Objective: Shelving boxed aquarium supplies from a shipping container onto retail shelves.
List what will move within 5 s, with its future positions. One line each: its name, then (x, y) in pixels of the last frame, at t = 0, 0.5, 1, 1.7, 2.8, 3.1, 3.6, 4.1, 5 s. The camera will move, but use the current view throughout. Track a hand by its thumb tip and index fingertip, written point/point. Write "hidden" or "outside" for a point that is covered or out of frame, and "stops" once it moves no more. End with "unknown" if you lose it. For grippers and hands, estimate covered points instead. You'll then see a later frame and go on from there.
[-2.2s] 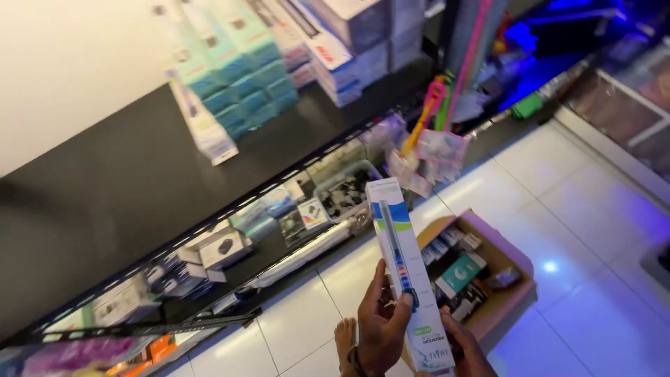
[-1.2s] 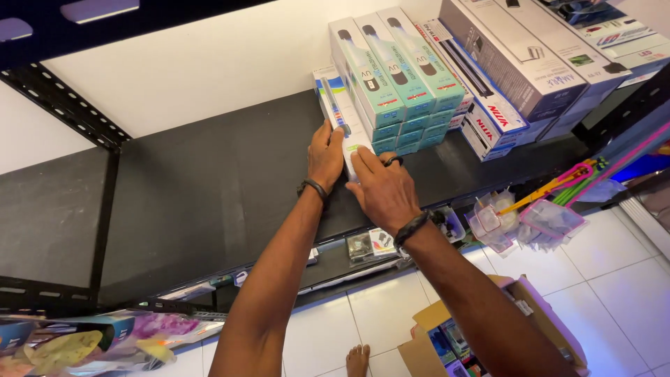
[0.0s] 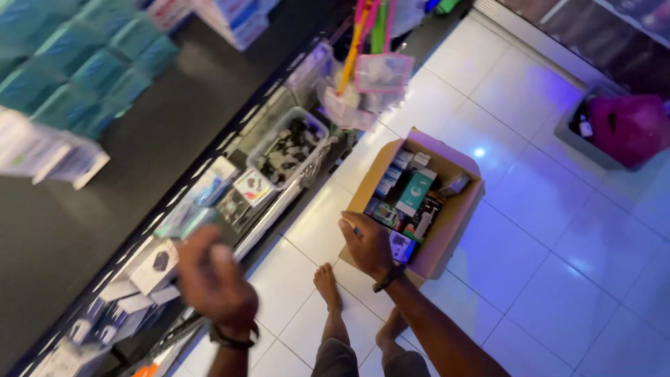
white Amara aquarium heater box: (421, 161) (421, 161) (419, 169) (417, 181) (95, 296) outside outside outside hidden
left hand: (219, 244)/(216, 229) (410, 189)/(410, 191) (414, 164)/(418, 171) (411, 173)/(408, 182) (65, 295)/(39, 238) outside outside outside (386, 225)/(387, 233)
right hand: (342, 220)/(343, 210) (427, 194)/(422, 198) unknown

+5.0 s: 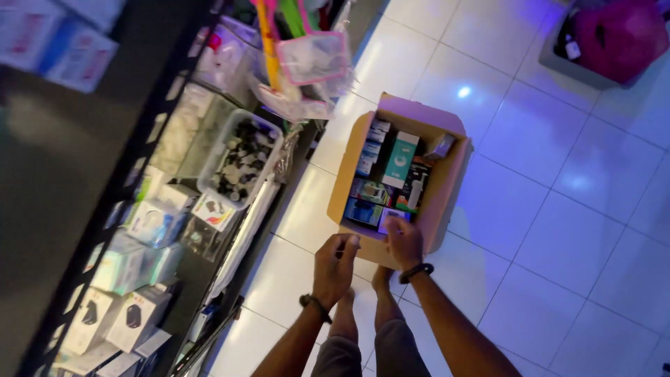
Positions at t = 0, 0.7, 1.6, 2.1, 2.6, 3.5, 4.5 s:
white Amara LED clip lamp box: (441, 147) (443, 142) (403, 204) (133, 285) outside outside outside
left hand: (352, 237)/(356, 242) (431, 157)/(436, 153) (395, 208)/(376, 200) outside/(15, 350) outside outside (171, 302)/(168, 297)
right hand: (387, 220)/(382, 221) (433, 145)/(442, 149) (438, 225)/(441, 214) (233, 167)/(244, 124) outside/(53, 81) (59, 133)/(29, 54) (284, 119)/(285, 99)

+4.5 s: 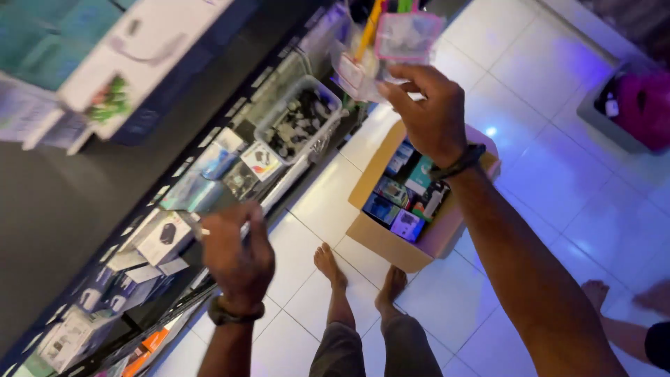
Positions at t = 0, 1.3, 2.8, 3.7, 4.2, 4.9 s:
white and blue aquarium lamp box: hidden (402, 174) (91, 313) outside outside hidden
left hand: (258, 214)/(255, 211) (402, 182)/(398, 167) (83, 335)/(67, 273) outside outside (375, 230)/(376, 233)
right hand: (382, 93)/(387, 77) (411, 167)/(407, 174) outside/(207, 288) (1, 163)/outside outside (391, 219)/(389, 221)

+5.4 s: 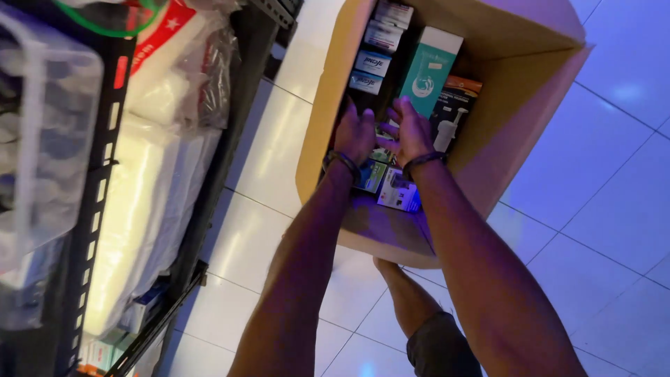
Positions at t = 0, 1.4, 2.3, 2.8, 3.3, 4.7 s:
right hand: (402, 95)/(396, 103) outside unknown

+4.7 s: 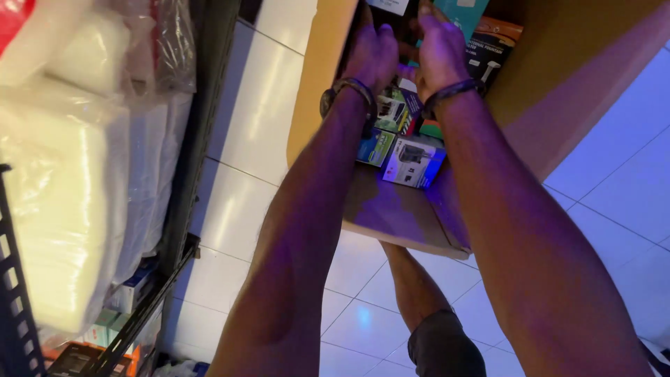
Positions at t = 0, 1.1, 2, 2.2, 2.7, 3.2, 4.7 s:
blue and green Jingye box: (388, 5) (411, 69) hidden hidden hidden hidden hidden
left hand: (385, 24)/(379, 2) (392, 126)/(386, 120) unknown
right hand: (422, 10)/(412, 2) (426, 119)/(447, 108) unknown

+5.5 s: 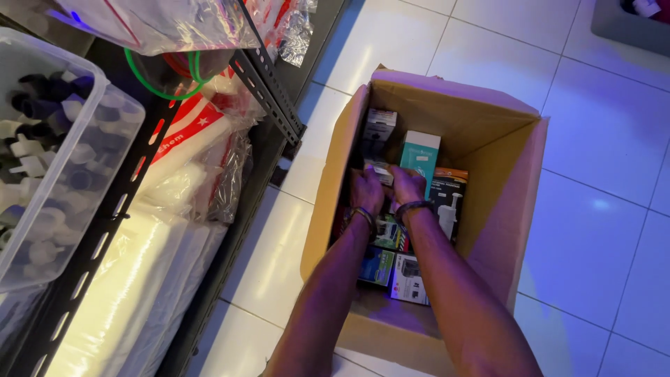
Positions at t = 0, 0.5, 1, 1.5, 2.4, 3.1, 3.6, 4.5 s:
white heater box with blue band and red print: (379, 172) (421, 267) hidden hidden hidden hidden hidden hidden
left hand: (367, 160)/(364, 166) (415, 251)/(406, 235) unknown
right hand: (381, 159)/(391, 163) (461, 327)/(458, 288) unknown

